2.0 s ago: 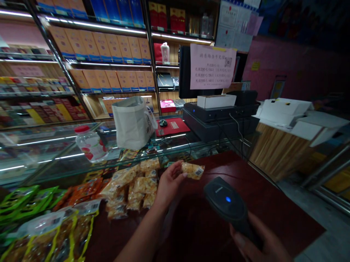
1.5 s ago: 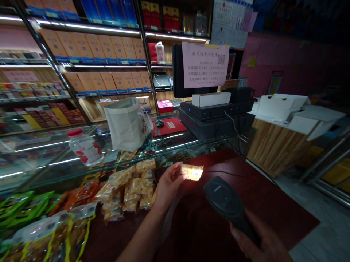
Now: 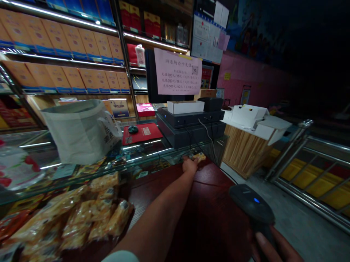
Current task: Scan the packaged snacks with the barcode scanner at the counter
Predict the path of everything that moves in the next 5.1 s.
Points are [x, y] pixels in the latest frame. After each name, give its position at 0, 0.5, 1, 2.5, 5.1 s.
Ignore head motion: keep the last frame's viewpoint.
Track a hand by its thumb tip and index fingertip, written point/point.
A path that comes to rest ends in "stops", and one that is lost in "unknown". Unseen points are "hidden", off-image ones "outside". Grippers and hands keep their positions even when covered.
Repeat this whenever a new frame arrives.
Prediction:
clear-wrapped golden snack bar: [120, 217] [120, 217] [136, 214] [154, 208] [197, 161]

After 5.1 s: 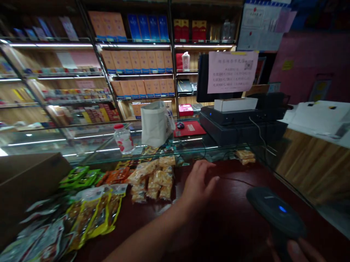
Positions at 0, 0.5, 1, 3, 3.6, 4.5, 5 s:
black handheld barcode scanner: hidden hidden [250, 233] [231, 246] [240, 236] [262, 224] [273, 219]
clear-wrapped golden snack bar: [147, 168] [135, 170] [161, 167] [185, 186] [198, 186] [231, 158] [230, 163]
left hand: [218, 179]/[218, 168] [144, 178]/[147, 165] [162, 179]/[159, 162] [179, 191]/[176, 173] [191, 191]/[186, 174] [229, 160]/[222, 157] [222, 198]/[218, 182]

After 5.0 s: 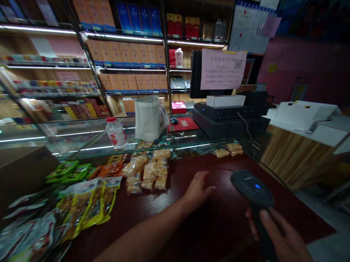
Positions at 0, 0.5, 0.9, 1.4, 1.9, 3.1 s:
black handheld barcode scanner: [254, 195] [222, 193] [220, 195] [208, 201] [196, 209] [200, 208]
clear-wrapped golden snack bar: [132, 168] [127, 171] [135, 161] [153, 168] [161, 171] [166, 172]
left hand: [212, 185]/[209, 171] [138, 169]/[128, 167] [139, 166]/[133, 159] [152, 170]/[145, 159] [156, 174]/[154, 163] [162, 175]/[160, 165]
right hand: [258, 209]/[246, 212] [226, 207]/[220, 214] [222, 209]/[217, 215] [210, 216]/[204, 224] [198, 225]/[192, 234] [203, 224]/[199, 230]

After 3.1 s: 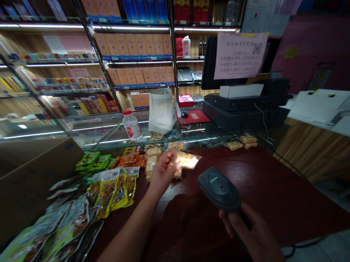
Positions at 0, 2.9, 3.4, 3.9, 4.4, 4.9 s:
black handheld barcode scanner: [221, 194] hidden [238, 172] [216, 159] [221, 161] [217, 168]
clear-wrapped golden snack bar: [186, 160] [232, 142] stops
clear-wrapped golden snack bar: [176, 146] [176, 147] [176, 146] [170, 151] [171, 152] [173, 154]
left hand: [181, 163]/[177, 154] [173, 154]/[173, 144] [175, 152]/[172, 142] [171, 156]/[164, 148] [170, 159]/[161, 146] [169, 160]/[164, 147]

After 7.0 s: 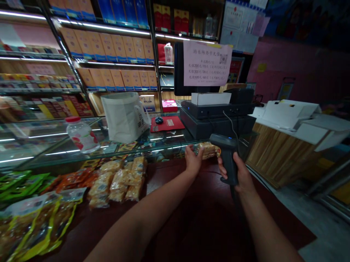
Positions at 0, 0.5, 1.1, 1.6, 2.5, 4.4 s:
black handheld barcode scanner: [226, 151] [205, 164] [198, 169] [193, 174] [187, 192] [246, 151]
clear-wrapped golden snack bar: [122, 177] [117, 182] [126, 187] [118, 184] [128, 184] [226, 164]
left hand: [202, 149]/[194, 146] [138, 187]/[130, 167] [132, 193]/[125, 178] [122, 189]/[111, 174] [130, 192]/[125, 178] [222, 190]/[215, 179]
right hand: [233, 152]/[221, 155] [212, 168]/[201, 168] [206, 174]/[196, 175] [202, 180]/[194, 186] [198, 200]/[190, 205] [255, 156]/[235, 153]

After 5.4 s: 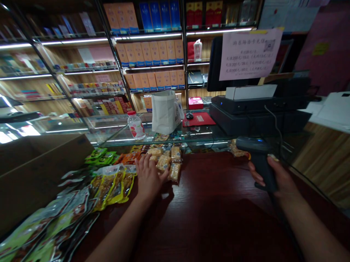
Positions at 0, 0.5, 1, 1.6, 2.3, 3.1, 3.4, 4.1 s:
black handheld barcode scanner: [256, 153] [255, 152] [251, 154] [241, 159] [235, 167] [271, 151] [295, 144] [285, 146]
clear-wrapped golden snack bar: [163, 164] [200, 198] [198, 203] [190, 171] [186, 164] [214, 170] [242, 160] [248, 157]
left hand: [166, 168]/[160, 163] [198, 200]/[196, 190] [195, 217]/[200, 190] [186, 177]/[183, 170] [178, 172]/[177, 161] [206, 172]/[202, 165] [235, 160]/[233, 157] unknown
right hand: [267, 157]/[250, 157] [265, 156]/[249, 158] [261, 158]/[246, 159] [252, 165]/[241, 169] [247, 172]/[238, 178] [286, 157]/[258, 157] [311, 150]/[279, 149] [299, 152]/[273, 152]

